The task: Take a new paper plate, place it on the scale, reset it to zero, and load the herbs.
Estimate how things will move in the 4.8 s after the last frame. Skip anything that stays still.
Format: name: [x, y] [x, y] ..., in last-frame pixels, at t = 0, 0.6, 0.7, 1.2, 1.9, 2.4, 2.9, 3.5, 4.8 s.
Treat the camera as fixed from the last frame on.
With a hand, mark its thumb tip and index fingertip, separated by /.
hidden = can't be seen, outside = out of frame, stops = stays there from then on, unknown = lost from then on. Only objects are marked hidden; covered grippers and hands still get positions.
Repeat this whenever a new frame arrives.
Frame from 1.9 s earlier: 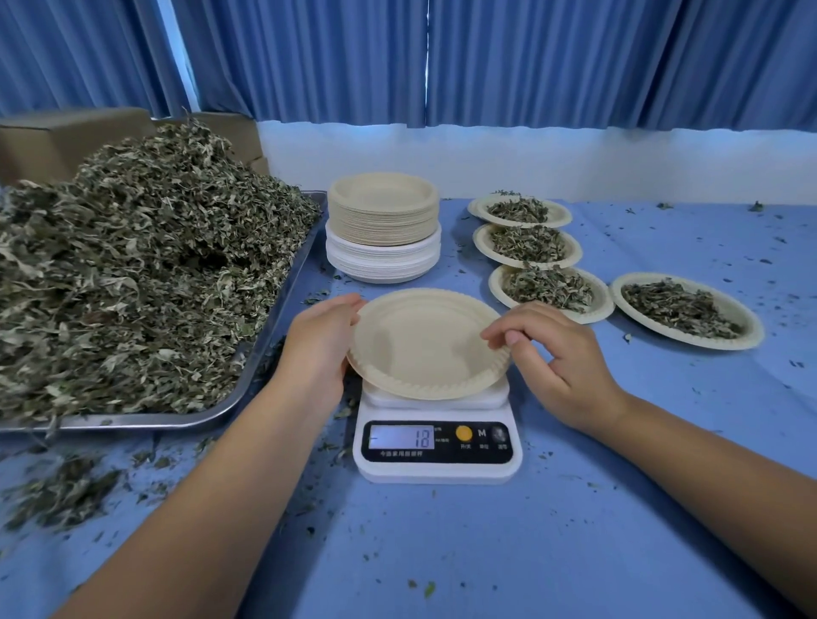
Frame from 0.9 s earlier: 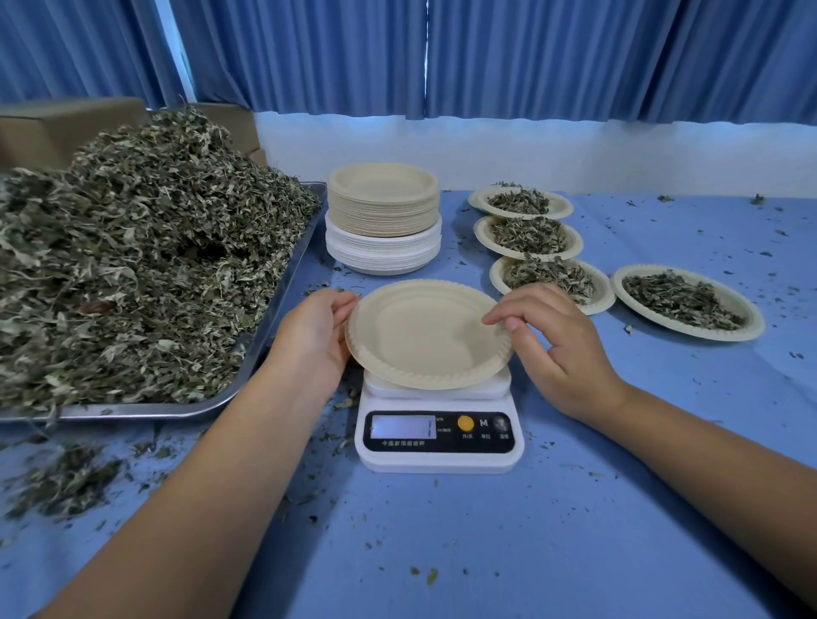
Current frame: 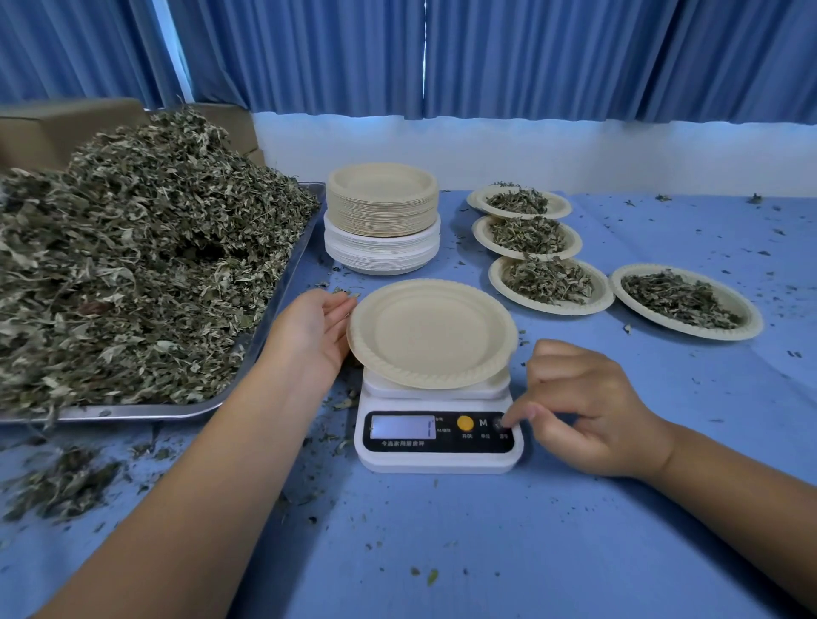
handful of dried herbs: hidden hidden hidden hidden [208, 291] [210, 308] [179, 261] [187, 233] [402, 235]
left hand: [341, 301]/[355, 293] [341, 305]/[356, 298] [341, 304]/[355, 298] [313, 306]/[335, 297] [259, 291]/[307, 277] [262, 295]/[302, 272] [254, 299]/[314, 277] [259, 294]/[309, 267] [278, 287]/[330, 269]
right hand: [515, 386]/[501, 413] [508, 392]/[501, 422] [512, 388]/[499, 419] [496, 276]/[464, 302] [211, 317]/[211, 262] [209, 327]/[204, 298] [180, 277]/[211, 255] [184, 246]/[229, 236] [393, 239]/[405, 242]

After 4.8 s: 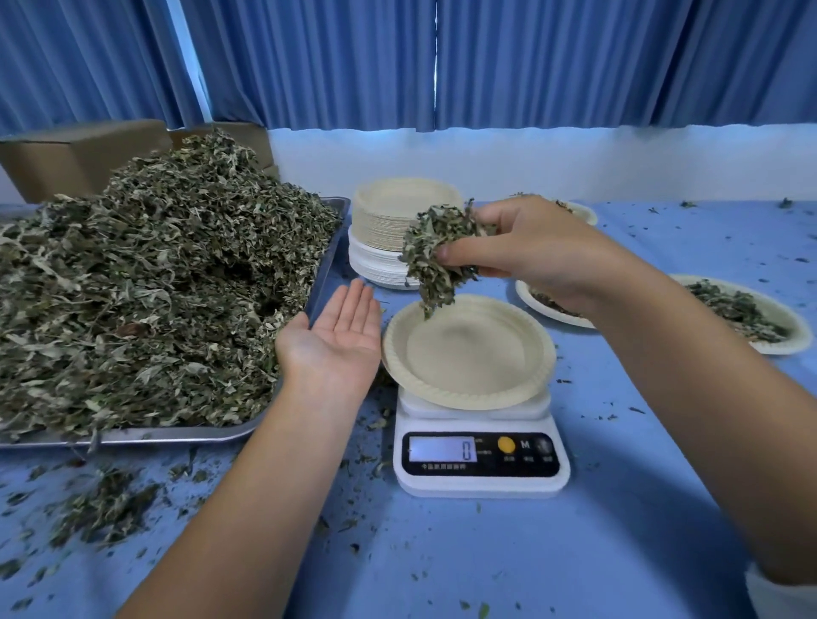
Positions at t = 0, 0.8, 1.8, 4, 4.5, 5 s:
handful of dried herbs: [440, 253] [446, 345] [452, 353] stops
pinch of dried herbs: hidden hidden hidden [253, 365] [229, 316] [287, 255]
right hand: [431, 257]/[443, 260] [447, 339]/[440, 313] [470, 306]/[442, 310] [266, 375]/[252, 362] [226, 325]/[220, 310] [278, 260]/[274, 239]

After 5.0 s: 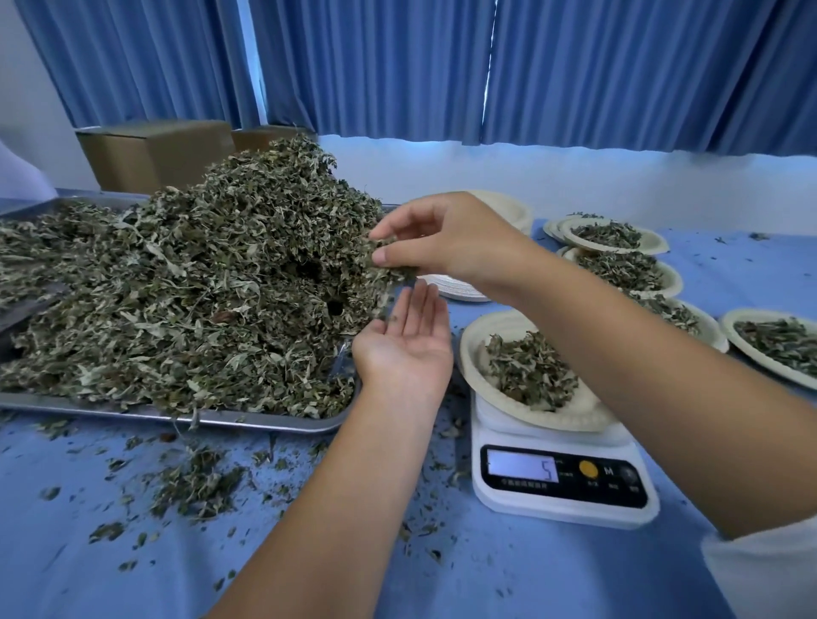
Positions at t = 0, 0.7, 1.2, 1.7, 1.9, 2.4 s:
pinch of dried herbs: [386, 259] [524, 326] [538, 342] hidden hidden hidden
left hand: [387, 315]/[415, 289] [388, 311]/[431, 288] stops
right hand: [374, 263]/[373, 243] [518, 334]/[510, 318] [522, 375]/[497, 329] [521, 350]/[499, 322] [539, 306]/[514, 318] [541, 307]/[514, 321]

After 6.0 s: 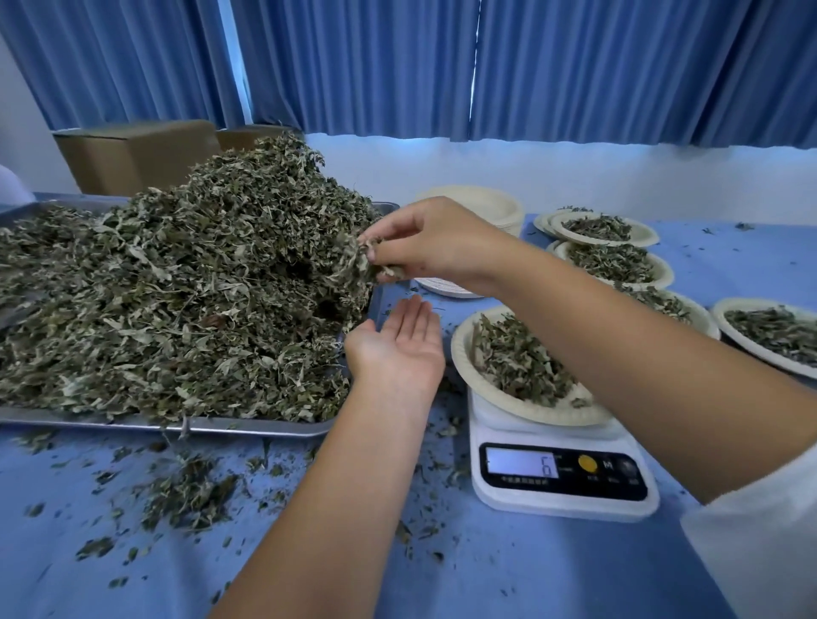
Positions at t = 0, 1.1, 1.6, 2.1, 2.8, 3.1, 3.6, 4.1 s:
pinch of dried herbs: [365, 260] [593, 286] [555, 335] [568, 327] [576, 308] [557, 297] [339, 268] hidden
left hand: [378, 317]/[417, 298] [381, 311]/[427, 302] [382, 311]/[426, 302] [382, 310]/[425, 302] [388, 310]/[429, 303] [387, 313]/[430, 306] [386, 325]/[399, 312] [395, 319]/[427, 316]
right hand: [372, 262]/[362, 253] [568, 313]/[543, 291] [537, 347]/[526, 351] [552, 341]/[540, 342] [561, 320]/[548, 325] [539, 311]/[523, 314] [327, 280]/[313, 270] [447, 292]/[429, 292]

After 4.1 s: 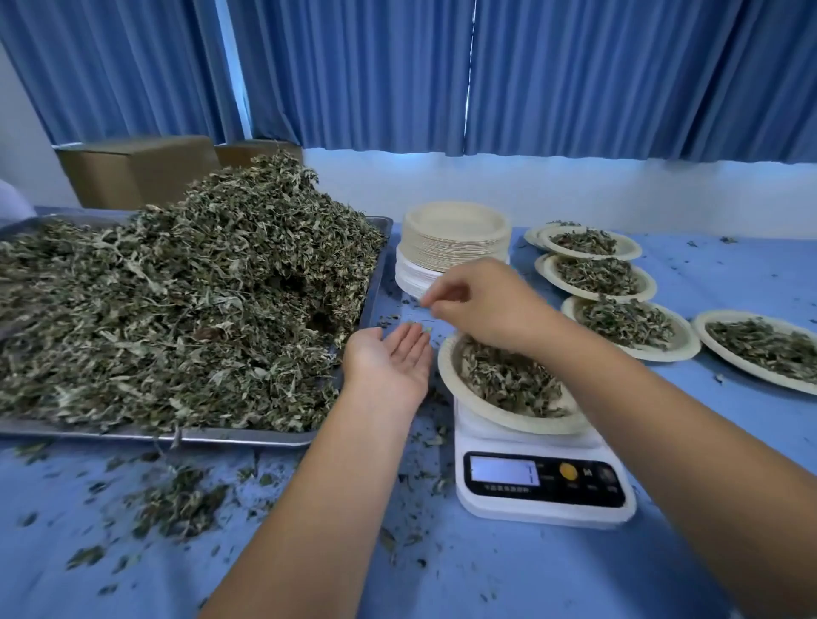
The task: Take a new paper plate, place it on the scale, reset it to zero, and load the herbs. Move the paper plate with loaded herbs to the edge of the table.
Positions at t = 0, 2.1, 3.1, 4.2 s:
beige paper plate: [521, 378] [742, 333] [730, 322] [726, 320]
handful of dried herbs: [512, 379] [740, 328] [720, 316] [712, 315]
left hand: [385, 331]/[417, 328] [668, 327]/[674, 328] [671, 305]/[664, 329] [493, 249]/[501, 240]
right hand: [434, 305]/[417, 305] [793, 333]/[797, 334] [782, 322]/[772, 325] [519, 259]/[511, 251]

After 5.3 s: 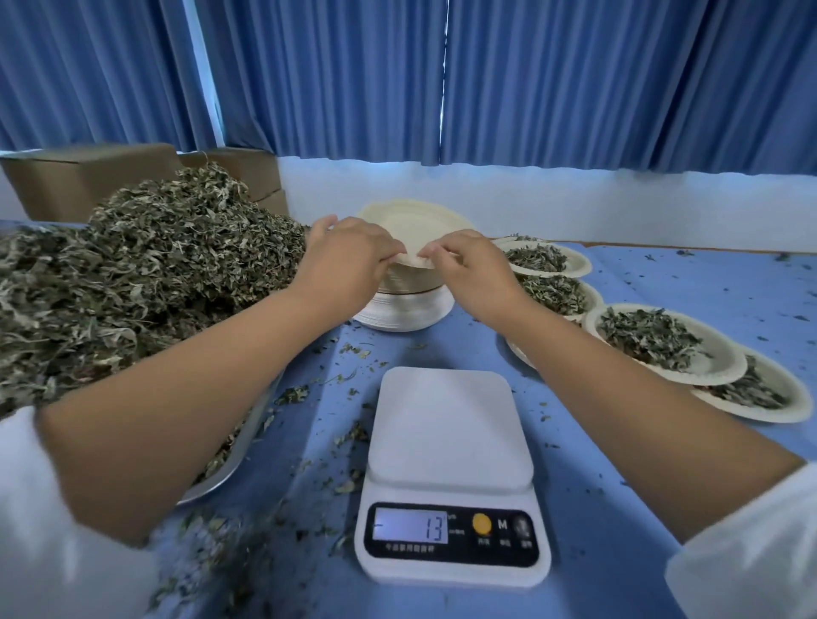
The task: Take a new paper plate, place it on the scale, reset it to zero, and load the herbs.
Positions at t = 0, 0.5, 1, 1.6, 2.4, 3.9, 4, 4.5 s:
beige paper plate: [414, 231] [449, 326] [450, 413] [456, 401] [447, 404] [417, 446] stops
left hand: [393, 248]/[407, 248] [391, 350]/[428, 342] [362, 384]/[387, 373] [339, 365]/[358, 355] [344, 377]/[353, 373] [281, 382]/[325, 369] [290, 390]/[322, 367] unknown
right hand: [432, 248]/[420, 253] [521, 313]/[512, 285] [510, 375]/[508, 367] [522, 366]/[511, 354] [532, 363]/[523, 357] [147, 454]/[137, 406] [164, 476]/[136, 433] [188, 453]/[166, 444]

